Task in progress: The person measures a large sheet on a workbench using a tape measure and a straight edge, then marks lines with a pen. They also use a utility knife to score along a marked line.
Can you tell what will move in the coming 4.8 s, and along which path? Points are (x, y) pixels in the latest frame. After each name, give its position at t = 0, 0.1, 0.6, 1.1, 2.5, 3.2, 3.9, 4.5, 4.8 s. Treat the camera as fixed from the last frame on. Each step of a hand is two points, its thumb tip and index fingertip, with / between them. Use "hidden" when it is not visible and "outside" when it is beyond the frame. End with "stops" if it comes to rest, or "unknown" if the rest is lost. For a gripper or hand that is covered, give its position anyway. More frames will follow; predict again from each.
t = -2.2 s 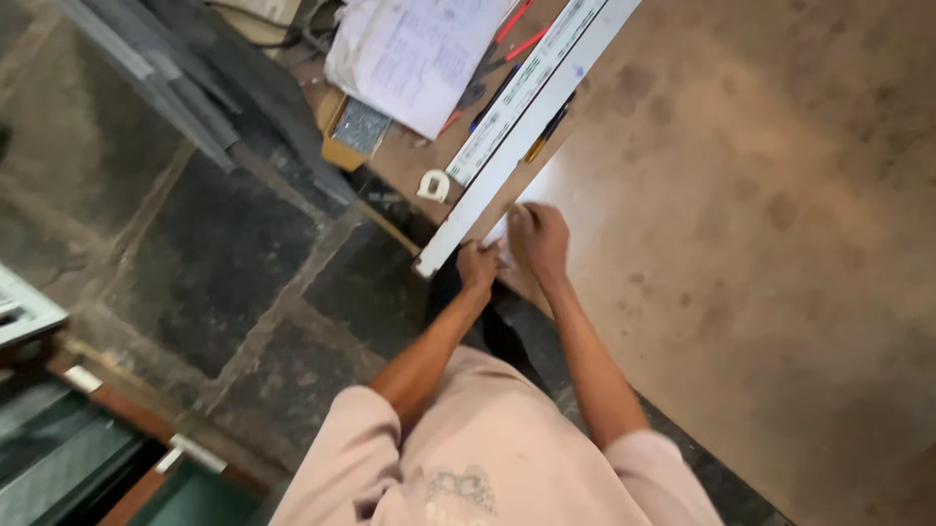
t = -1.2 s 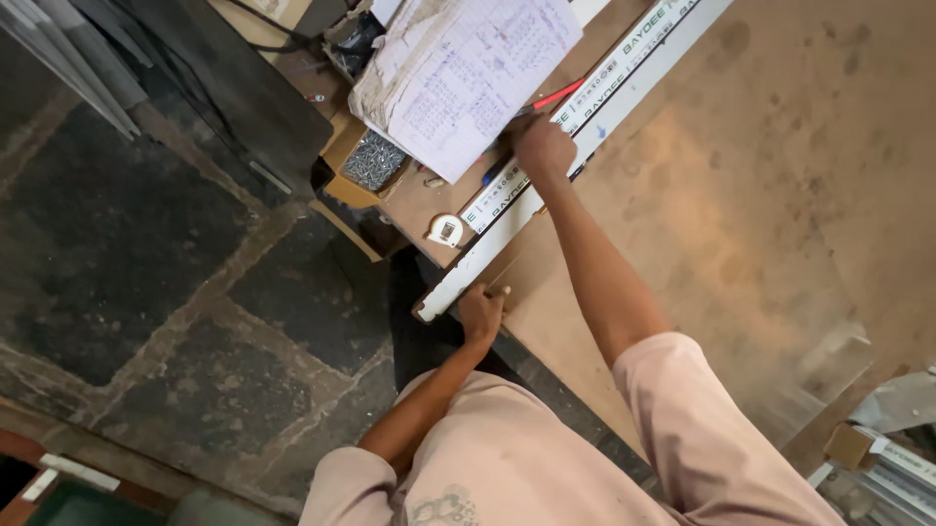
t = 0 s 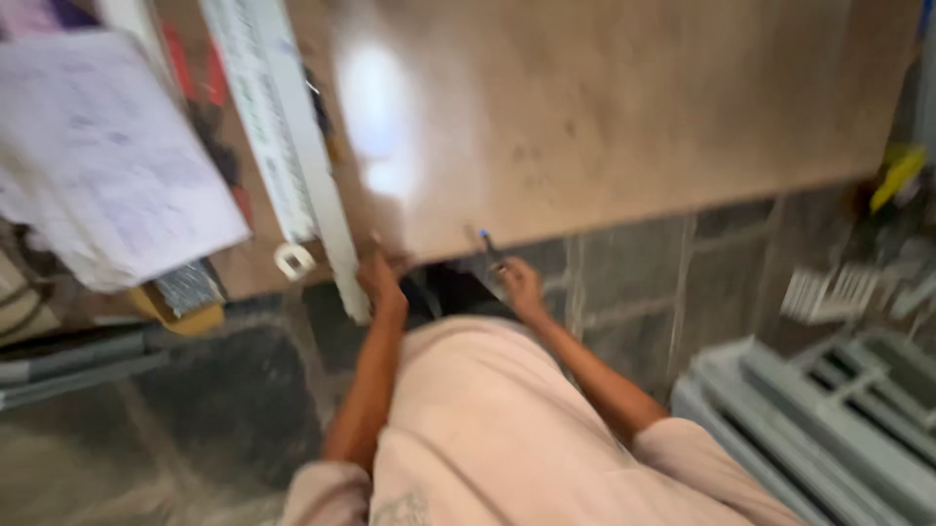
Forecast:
black marker pen with blue end: (493, 254) (543, 261) (576, 259) (583, 257) (660, 242) (660, 242) (660, 242) (638, 274) (629, 288)
left hand: (375, 233)/(390, 242) (380, 232)/(388, 239) (391, 241)/(395, 254) (393, 240)/(396, 253) (454, 219)/(419, 190) (469, 213)/(427, 204) (443, 217)/(419, 192) (429, 269)/(418, 257) (439, 293)/(439, 286)
right hand: (499, 258)/(492, 259) (542, 274)/(535, 285) (559, 268)/(551, 280) (558, 268)/(551, 282) (587, 194)/(606, 170) (553, 197)/(580, 175) (514, 222)/(540, 185) (545, 258)/(556, 229) (585, 286)/(598, 281)

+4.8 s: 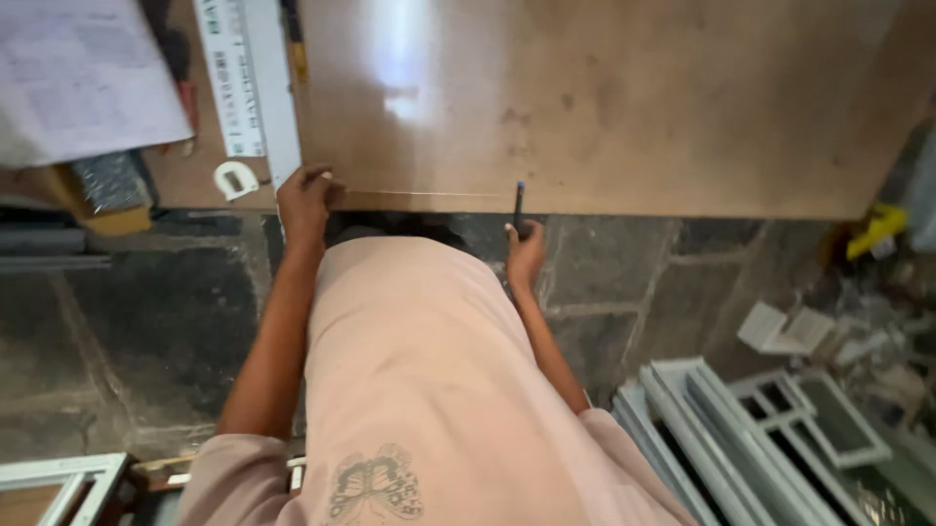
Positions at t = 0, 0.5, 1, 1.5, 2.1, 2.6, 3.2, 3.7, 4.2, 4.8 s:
black marker pen with blue end: (518, 209) (503, 235) (515, 236) (455, 200) (254, 216) (322, 149) (94, 242) (176, 240) (450, 140) (484, 94)
left hand: (328, 174)/(333, 167) (342, 184)/(347, 186) (406, 200)/(408, 194) (481, 160)/(483, 171) (343, 193)/(351, 170) (300, 238)/(318, 247) (252, 217)/(250, 195) (292, 223)/(298, 208) (307, 124)/(254, 76) (198, 130)/(170, 112)
right hand: (512, 224)/(529, 223) (511, 242)/(504, 241) (525, 246)/(516, 244) (484, 204)/(469, 200) (396, 171)/(394, 171) (403, 147)/(409, 173) (320, 242)/(377, 276) (333, 229)/(377, 257) (461, 148)/(448, 154) (504, 105)/(513, 77)

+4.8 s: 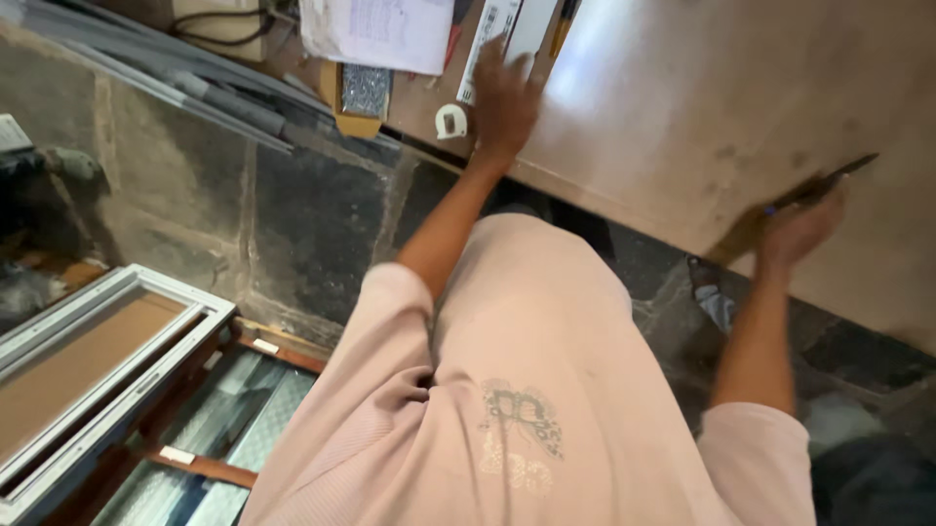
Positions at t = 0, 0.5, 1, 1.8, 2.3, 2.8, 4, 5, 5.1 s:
black marker pen with blue end: (820, 184) outside stops
white and yellow tape measure: (450, 121) (470, 114) (569, 206) (532, 238) (484, 270) (575, 172) (561, 157) (611, 72) (607, 71)
left hand: (527, 82)/(516, 56) (476, 128)/(451, 99) (547, 190)/(539, 209) (547, 245)/(547, 223) (499, 239)/(500, 237) (579, 146)/(585, 153) (571, 128)/(571, 139) (620, 47)/(620, 63) (618, 40)/(620, 54)
right hand: (808, 195)/(839, 174) (599, 203)/(612, 169) (552, 217)/(559, 177) (641, 225)/(638, 231) (873, 73)/(879, 69) (875, 106)/(849, 107) outside (790, 175)/(792, 167) (771, 188)/(774, 178)

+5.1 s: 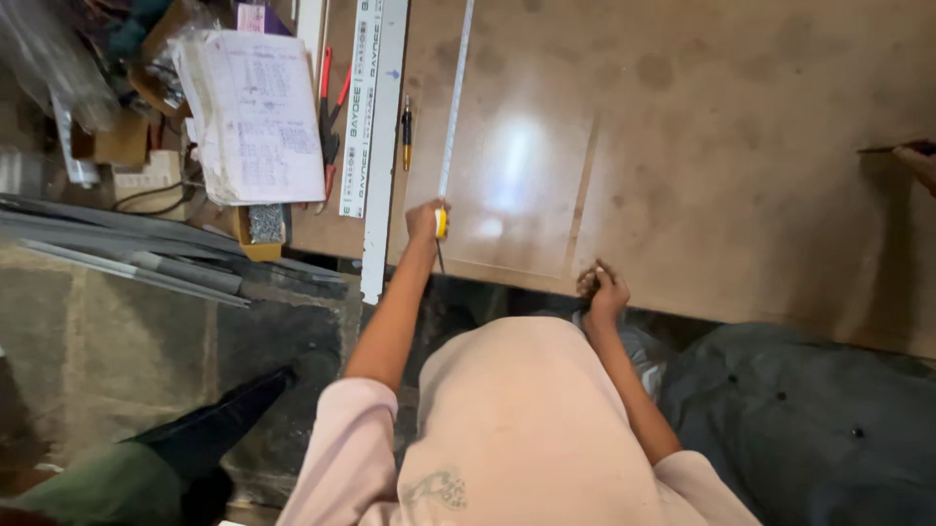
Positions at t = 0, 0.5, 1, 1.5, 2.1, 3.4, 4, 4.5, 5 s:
white and yellow tape measure: (439, 224) (439, 219) (426, 231) (470, 240) (510, 243) (601, 247) (541, 260) (530, 259) (519, 259)
left hand: (442, 198)/(447, 207) (440, 195)/(446, 205) (427, 215)/(429, 220) (460, 214)/(468, 224) (394, 209)/(391, 214) (414, 204)/(406, 211) (515, 260)/(514, 253) (526, 234)/(539, 248) (521, 231)/(526, 245)
right hand: (597, 267)/(596, 259) (603, 262)/(601, 256) (578, 252)/(571, 247) (455, 228)/(457, 224) (500, 245)/(503, 239) (587, 242)/(595, 239) (541, 260)/(548, 258) (689, 242)/(707, 234) (753, 155)/(804, 138)

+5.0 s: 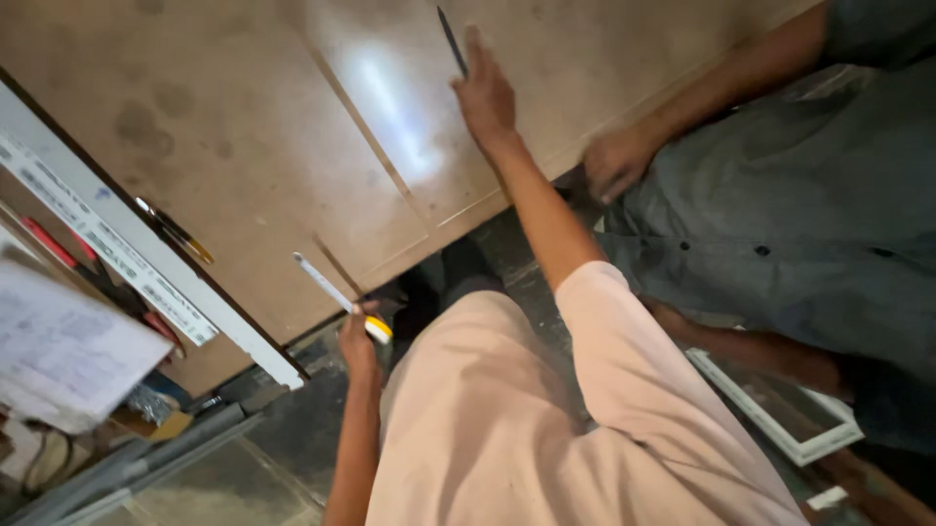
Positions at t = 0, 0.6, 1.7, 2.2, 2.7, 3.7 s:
black marker pen with blue end: (455, 48) (570, 174) (298, 245) (293, 366) (289, 491) outside
white and yellow tape measure: (377, 329) (400, 352) outside (366, 479) (352, 447) (379, 453)
left hand: (355, 311)/(375, 310) (399, 321)/(413, 327) (333, 497)/(335, 489) (351, 449)/(359, 441) (333, 429)/(340, 416) (360, 439)/(369, 430)
right hand: (453, 86)/(471, 38) (586, 163)/(587, 142) (342, 81)/(365, 81) (355, 296)/(359, 292) (336, 349)/(323, 336) (323, 320)/(313, 322)

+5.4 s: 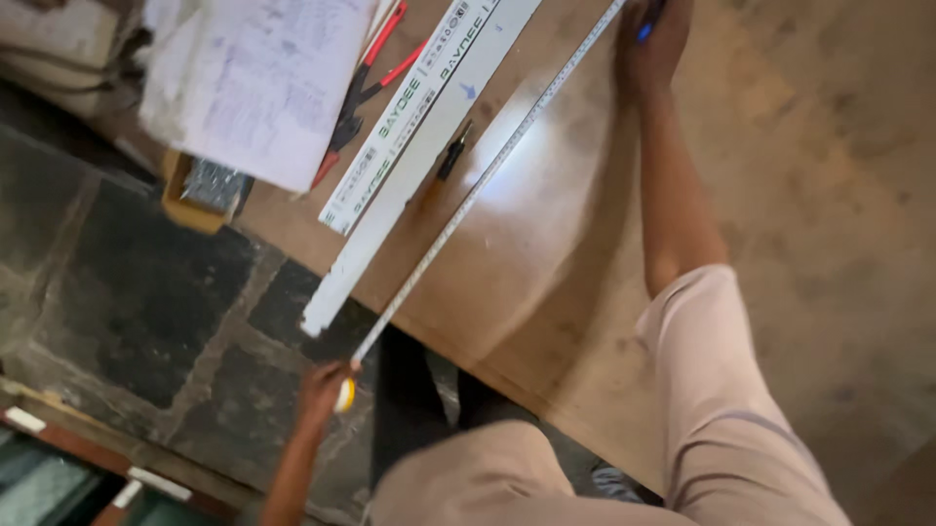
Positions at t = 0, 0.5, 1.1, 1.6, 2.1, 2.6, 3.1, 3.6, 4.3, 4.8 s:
black marker pen with blue end: hidden hidden hidden (493, 210) (489, 215) (511, 198) (592, 258) (607, 298) (590, 286) (574, 275)
white and yellow tape measure: (344, 394) (387, 303) (387, 248) (394, 245) (398, 247) (400, 248) (440, 308) (467, 348) (454, 316) (442, 314)
left hand: (353, 369)/(352, 375) (394, 275)/(386, 284) (403, 234)/(393, 243) (409, 231)/(397, 239) (413, 234)/(400, 239) (416, 234)/(404, 240) (447, 283)/(445, 287) (477, 317)/(475, 330) (462, 285)/(458, 296) (448, 283)/(445, 296)

